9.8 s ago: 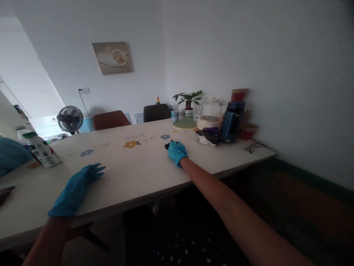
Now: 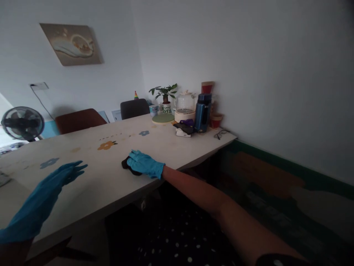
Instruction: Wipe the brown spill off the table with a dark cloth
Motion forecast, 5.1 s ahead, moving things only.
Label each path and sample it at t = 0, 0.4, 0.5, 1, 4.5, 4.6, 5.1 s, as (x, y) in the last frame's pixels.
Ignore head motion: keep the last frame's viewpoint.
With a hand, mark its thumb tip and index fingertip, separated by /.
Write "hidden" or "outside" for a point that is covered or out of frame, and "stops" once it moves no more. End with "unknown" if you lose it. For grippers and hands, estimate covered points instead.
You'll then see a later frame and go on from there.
dark cloth: (131, 166) (141, 159) (146, 157) (164, 146) (126, 165) (143, 158) (160, 150)

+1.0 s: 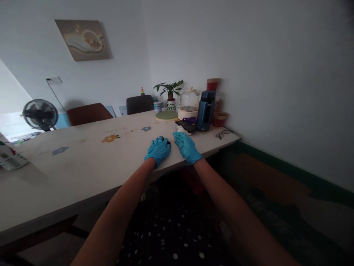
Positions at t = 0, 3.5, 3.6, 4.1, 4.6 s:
dark cloth: (165, 143) (126, 158) (143, 153) (160, 147) (171, 152)
left hand: (172, 148)/(169, 141) (128, 162)/(129, 156) (146, 156)/(146, 151) (163, 150)/(163, 145) (174, 158)/(177, 151)
right hand: (173, 138)/(173, 135) (174, 134)/(175, 135) (175, 133)/(175, 135) (181, 131)/(178, 132) (192, 125)/(186, 125)

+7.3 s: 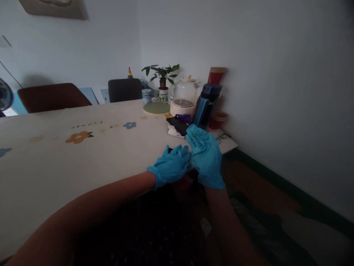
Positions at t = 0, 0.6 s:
left hand: (185, 164)/(189, 154) (88, 172)/(95, 160)
right hand: (206, 132)/(198, 131) (184, 129)/(174, 131)

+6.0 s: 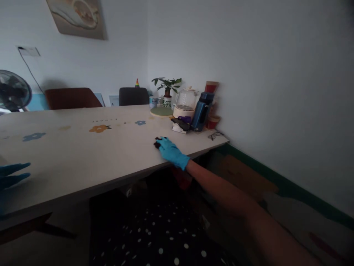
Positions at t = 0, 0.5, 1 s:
dark cloth: (159, 143) (67, 164) outside
right hand: (157, 145)/(152, 141) (65, 172)/(65, 167) outside

